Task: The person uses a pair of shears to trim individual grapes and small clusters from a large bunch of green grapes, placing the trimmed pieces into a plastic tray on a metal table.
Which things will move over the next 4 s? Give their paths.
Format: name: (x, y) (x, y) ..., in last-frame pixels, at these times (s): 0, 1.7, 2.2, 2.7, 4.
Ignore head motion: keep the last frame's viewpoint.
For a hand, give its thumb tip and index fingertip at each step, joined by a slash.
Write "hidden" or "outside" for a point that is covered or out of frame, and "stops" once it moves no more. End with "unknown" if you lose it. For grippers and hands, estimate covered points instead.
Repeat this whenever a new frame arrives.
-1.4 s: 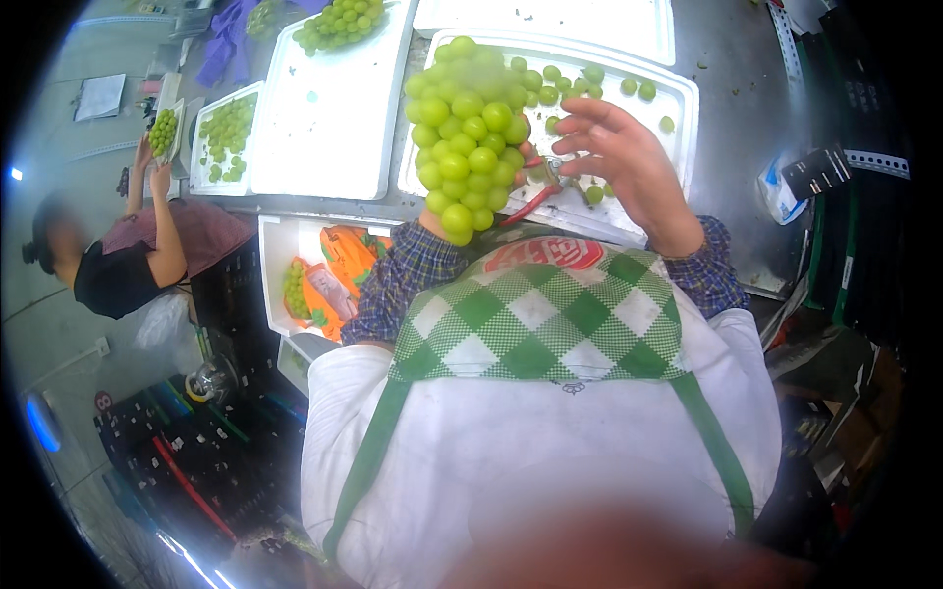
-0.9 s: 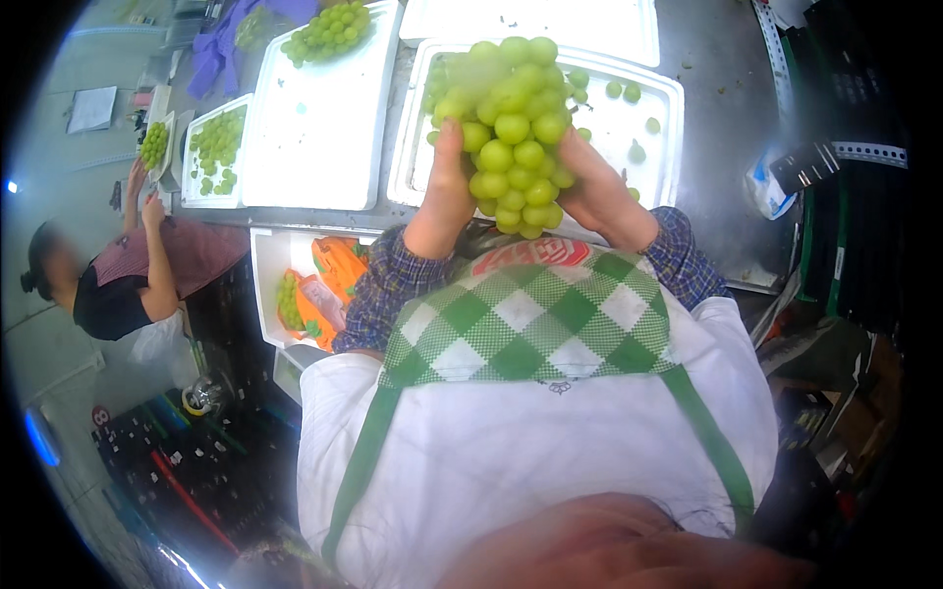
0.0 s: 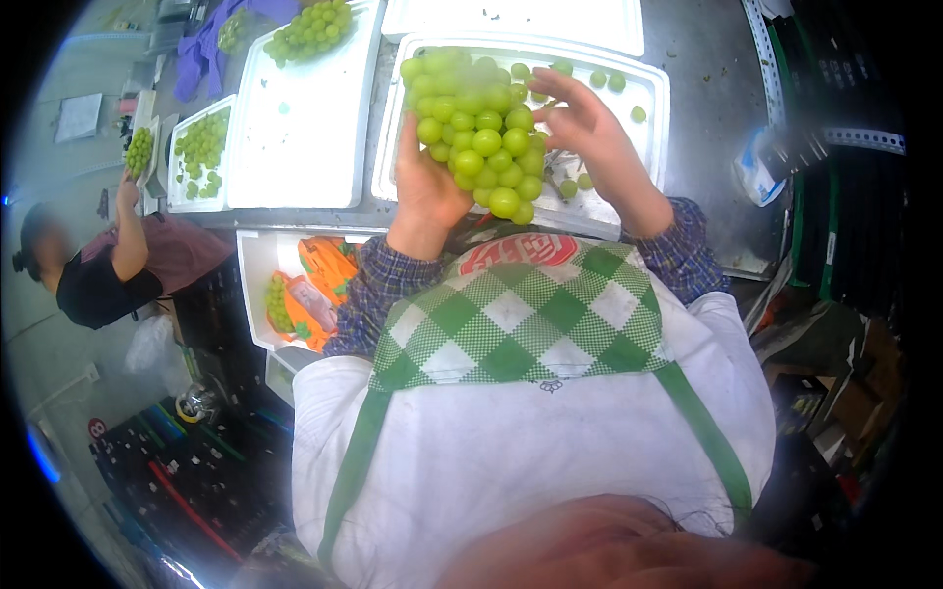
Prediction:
large bunch of green grapes: (477, 130) (531, 111) (526, 117) (526, 113) (543, 122)
left hand: (405, 108)/(464, 88) (487, 95)/(493, 90) (508, 134)/(491, 108) (504, 122)/(485, 104) (452, 113)/(440, 93)
right hand: (549, 108)/(536, 75) (588, 77)/(526, 78) (585, 93)/(540, 85) (576, 105)/(558, 78) (590, 98)/(539, 94)

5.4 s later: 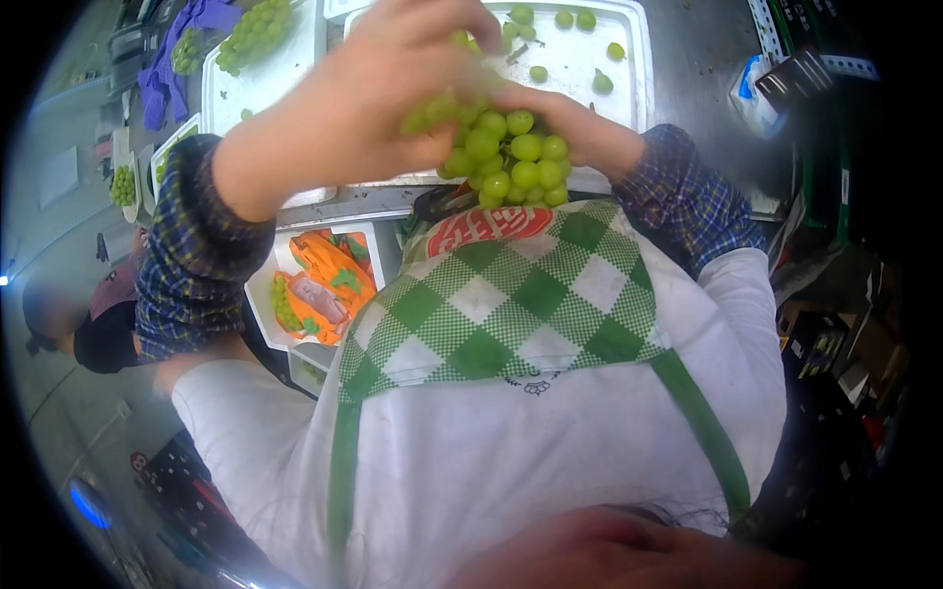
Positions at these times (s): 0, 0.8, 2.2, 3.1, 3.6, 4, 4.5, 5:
large bunch of green grapes: (494, 130) (525, 98) (521, 112) (542, 80) (565, 73) (609, 66) (674, 56) (684, 59)
red-handled shears: (466, 180) (466, 180) hidden (490, 135) (445, 148) (497, 166) (548, 148) (586, 140)
left hand: (422, 108)/(458, 87) (435, 119)/(430, 107) (487, 160)/(533, 128) (487, 162)/(465, 98) (428, 178)/(425, 159) (453, 218)/(451, 164) (495, 208)/(496, 150) (538, 208)/(525, 149)
right hand: (490, 91)/(459, 110) (565, 50)/(501, 60) (552, 64)/(499, 65) (585, 50)/(526, 46) (617, 48)/(566, 34) (669, 57)/(616, 27) (744, 91)/(697, 32) (756, 98)/(712, 35)

